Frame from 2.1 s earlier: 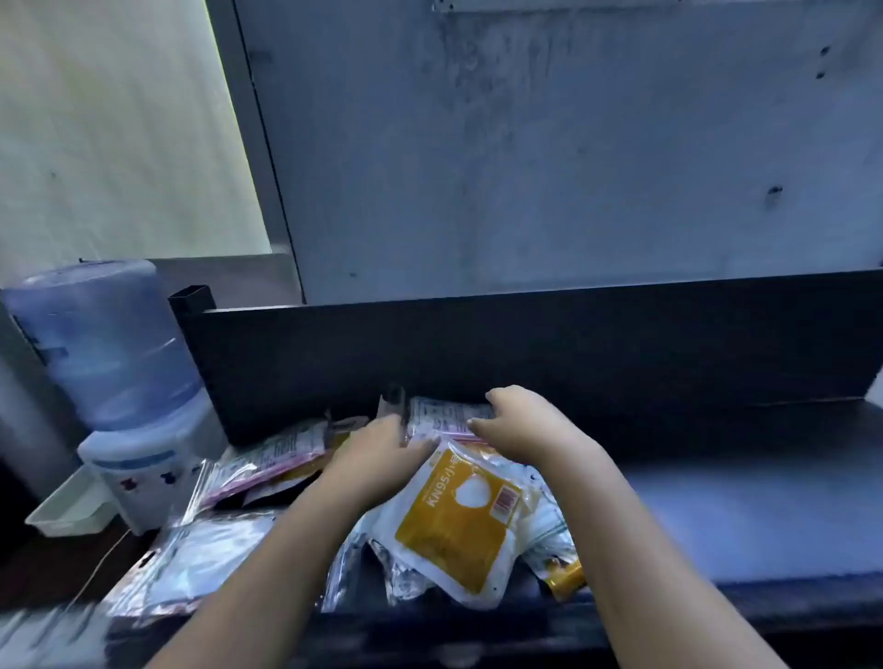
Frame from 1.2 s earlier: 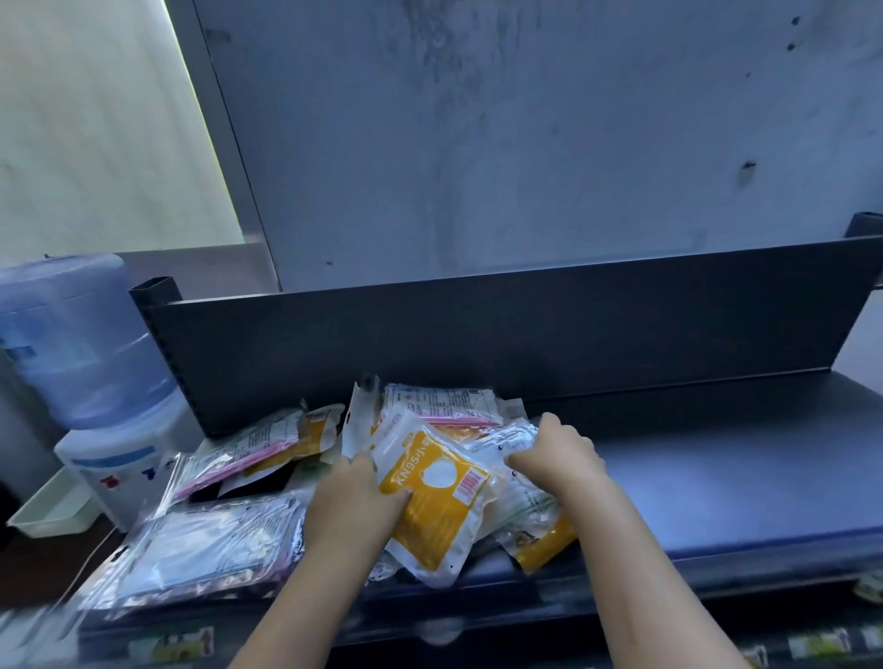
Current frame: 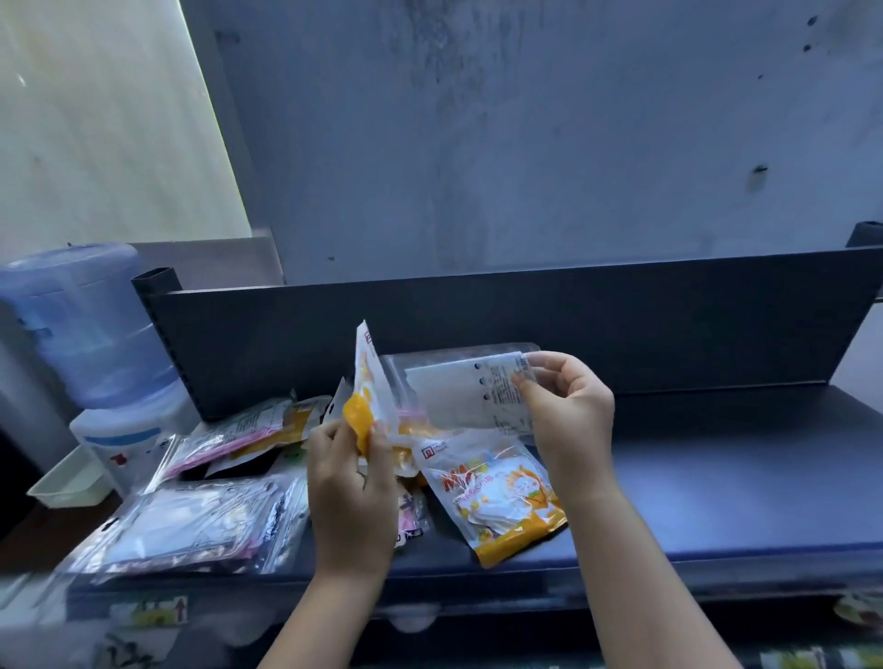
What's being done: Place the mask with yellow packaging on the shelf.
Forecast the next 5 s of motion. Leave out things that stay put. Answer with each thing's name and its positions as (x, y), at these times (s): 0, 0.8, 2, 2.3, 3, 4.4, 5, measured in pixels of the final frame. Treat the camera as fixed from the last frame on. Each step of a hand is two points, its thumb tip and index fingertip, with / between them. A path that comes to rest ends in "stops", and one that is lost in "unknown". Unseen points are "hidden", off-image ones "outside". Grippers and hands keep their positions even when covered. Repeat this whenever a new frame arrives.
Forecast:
yellow mask packet: (370, 400) (431, 423) (790, 444) (769, 445) (728, 421) stops
white mask in clear packet with green label: (462, 390) (540, 415) (860, 414) (862, 427) (839, 428) stops
left hand: (375, 426)/(385, 440) (414, 451)/(414, 440) (814, 469)/(764, 428) (774, 467)/(745, 427) (781, 442)/(734, 410) (617, 456)/(538, 418) (417, 453)/(391, 433)
right hand: (517, 374)/(521, 369) (559, 461)/(550, 458) outside/(882, 446) outside/(861, 453) (859, 449)/(835, 416) (610, 439)/(607, 397) (480, 490)/(505, 448)

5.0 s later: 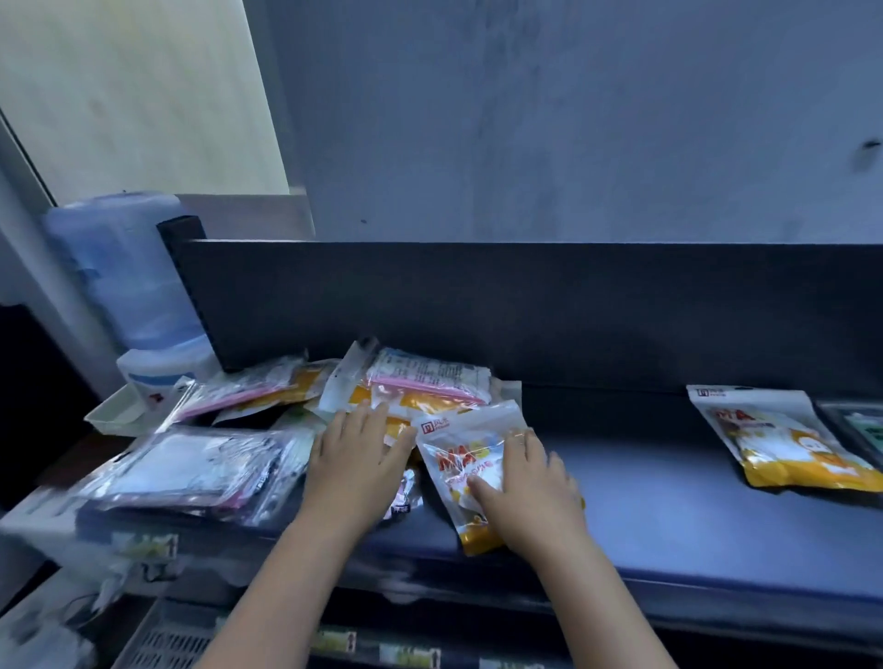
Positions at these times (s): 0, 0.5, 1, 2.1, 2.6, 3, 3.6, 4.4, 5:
yellow mask packet: (476, 472) (497, 478) (520, 479) (743, 436) (797, 429) (762, 425) (779, 427) stops
pink and blue mask packet: (425, 375) (414, 378) (412, 367) (610, 391) (674, 441) (658, 459) (674, 434) (656, 420) (664, 433)
left hand: (409, 427)/(389, 403) (363, 381)/(327, 381) (364, 375)/(354, 362) (558, 359)/(565, 352) (621, 395)/(631, 389) (604, 415)/(613, 409) (606, 400)/(605, 400) (644, 412)/(641, 402) (663, 463)/(647, 431)
right hand: (474, 474)/(510, 433) (496, 480)/(570, 425) (544, 470)/(566, 457) (809, 421)/(807, 404) outside (878, 425)/(852, 405) (741, 419)/(733, 413) (697, 431)/(703, 404) (697, 464)/(700, 467)

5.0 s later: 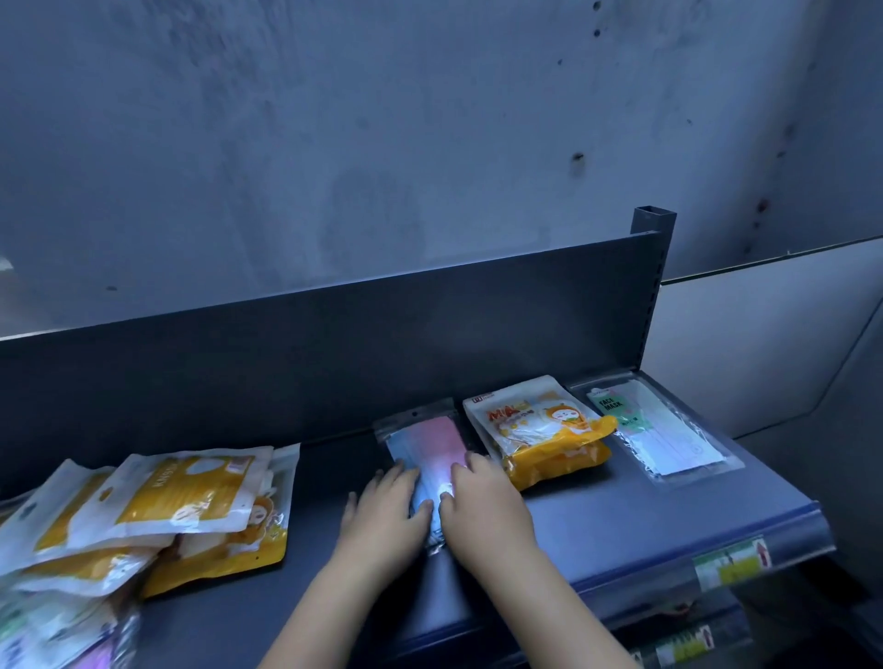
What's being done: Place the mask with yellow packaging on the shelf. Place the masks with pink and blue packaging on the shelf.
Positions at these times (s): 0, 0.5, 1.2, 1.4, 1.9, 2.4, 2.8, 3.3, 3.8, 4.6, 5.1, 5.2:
yellow mask packet: (537, 421) (537, 421) (537, 421) (537, 421) (537, 421) (537, 421) (537, 421) (537, 421) (537, 421) (537, 421) (537, 421) (546, 458)
pink and blue mask packet: (425, 466) (423, 479) (440, 487) stops
yellow mask packet: (179, 491) (179, 491) (179, 491) (179, 491) (169, 496) (142, 501) (191, 441) (390, 420) (564, 401) (660, 422) (660, 422) (648, 428)
yellow mask packet: (62, 513) (62, 513) (62, 513) (62, 513) (62, 513) (124, 500) (118, 459) (294, 427) (447, 443) (519, 406) (534, 410) (534, 411)
left hand: (427, 498)/(418, 465) (409, 482)/(390, 444) (197, 513)/(172, 476) (125, 548)/(106, 511) outside outside/(21, 542) outside (227, 355)/(235, 359) (449, 348)/(461, 349) (474, 319)/(470, 315) (524, 415)/(484, 414) (526, 419)/(502, 418)
right hand: (450, 492)/(459, 491) (427, 471)/(453, 437) (248, 513)/(284, 455) (185, 545)/(221, 481) (186, 549)/(205, 502) (232, 510)/(216, 484) (282, 467)/(264, 452) (459, 438)/(440, 425) (600, 395)/(585, 402) (575, 371)/(566, 361) (589, 397)/(590, 381) (581, 403)/(585, 384)

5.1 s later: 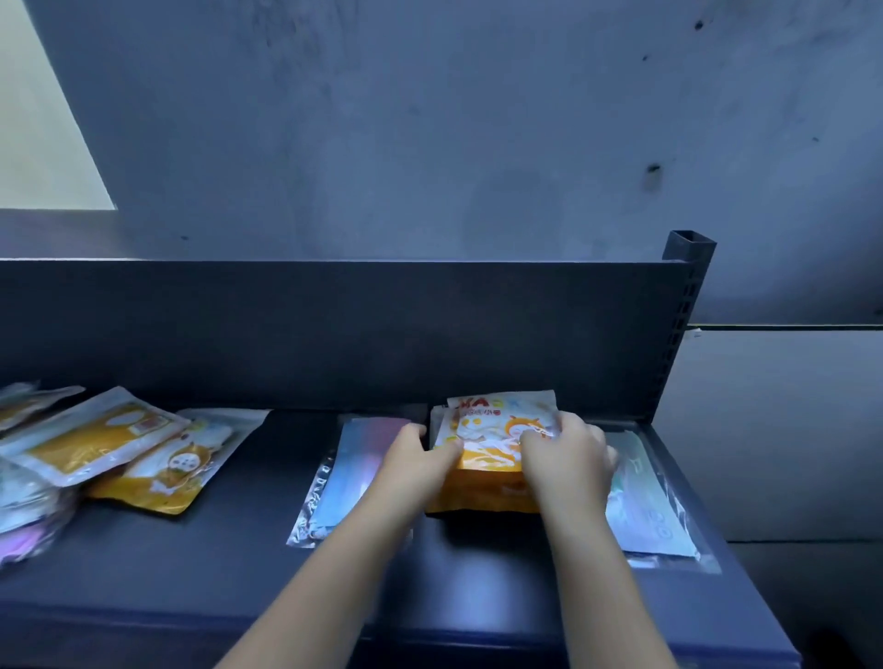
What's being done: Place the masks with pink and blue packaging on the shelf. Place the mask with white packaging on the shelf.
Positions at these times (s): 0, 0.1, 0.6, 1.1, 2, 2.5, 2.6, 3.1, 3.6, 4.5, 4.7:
yellow mask packet: (486, 490) (488, 490) (489, 492) (486, 488) (501, 480) stops
yellow mask packet: (488, 477) (491, 482) (496, 483) (491, 479) (499, 462) stops
white mask in clear packet with green label: outside outside outside outside outside outside outside outside outside outside (16, 497)
left hand: (457, 435)/(427, 424) (458, 440)/(441, 433) (457, 456)/(449, 435) (466, 461)/(454, 432) (449, 420)/(421, 385) (376, 418)/(356, 382) (342, 418)/(324, 383) (145, 424)/(144, 399) outside outside outside
right hand: (540, 436)/(557, 419) (531, 439)/(552, 420) (523, 450)/(541, 431) (520, 451)/(539, 426) (480, 408)/(495, 374) (402, 405)/(428, 374) (373, 411)/(406, 379) (165, 447)/(199, 441) outside outside (7, 481)/(34, 494)

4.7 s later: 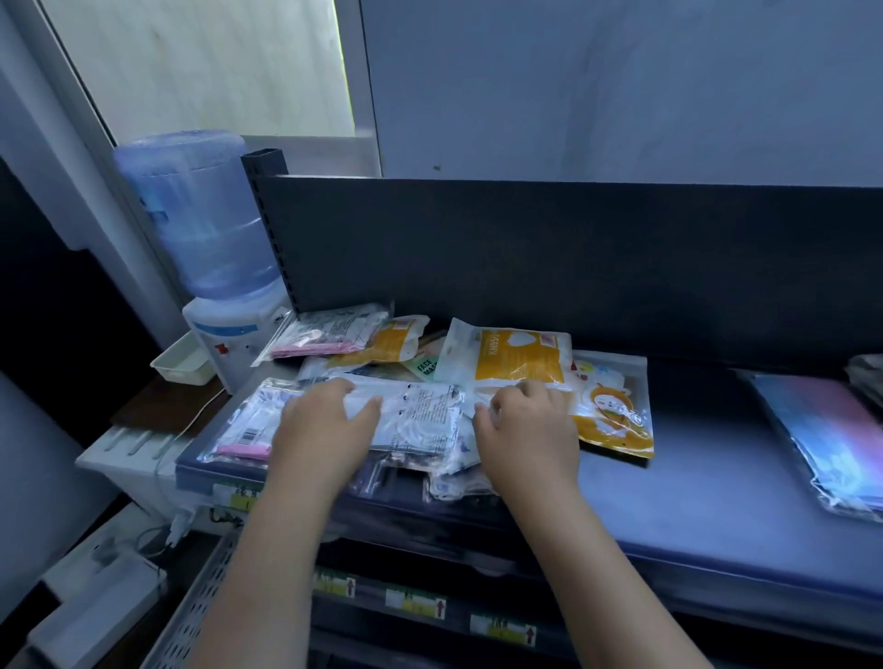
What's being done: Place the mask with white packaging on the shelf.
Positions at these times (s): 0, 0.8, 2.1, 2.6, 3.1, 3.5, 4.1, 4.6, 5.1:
white mask in clear packet with green label: (389, 417) (395, 424) (363, 322) (604, 362) (791, 349) (750, 364) outside outside outside
white mask in clear packet with green label: (428, 361) (452, 375) (525, 334) (729, 346) outside outside outside outside outside
left hand: (378, 391)/(354, 386) (460, 429)/(392, 392) (317, 365)/(313, 334) (561, 393)/(570, 391) (782, 385)/(792, 365) (768, 411)/(775, 386) outside outside outside
right hand: (487, 406)/(497, 420) (479, 399)/(515, 369) (581, 346)/(577, 333) (758, 387)/(754, 365) outside outside outside outside outside

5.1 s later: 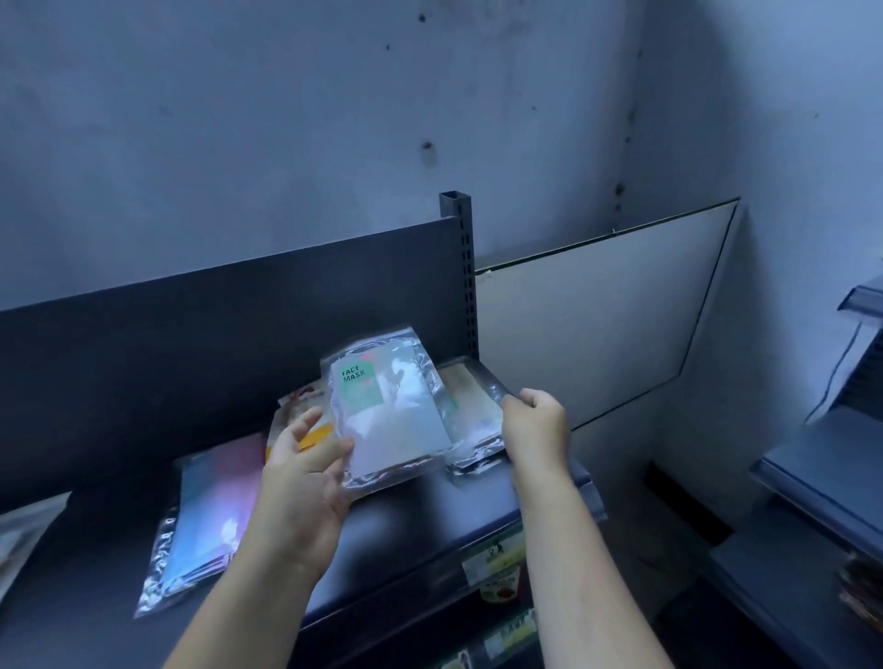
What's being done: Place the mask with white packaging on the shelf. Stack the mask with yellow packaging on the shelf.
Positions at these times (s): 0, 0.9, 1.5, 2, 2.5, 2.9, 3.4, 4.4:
white mask in clear packet with green label: (389, 410) (463, 415) (453, 406) (486, 409) (486, 409) hidden hidden hidden
left hand: (350, 441)/(332, 405) (482, 484)/(453, 436) (474, 457)/(447, 427) (328, 433)/(299, 398) (63, 503)/(56, 455) outside outside outside
right hand: (514, 407)/(519, 406) (527, 405)/(510, 379) (473, 411)/(482, 389) (357, 397)/(373, 357) (107, 479)/(150, 416) outside outside outside

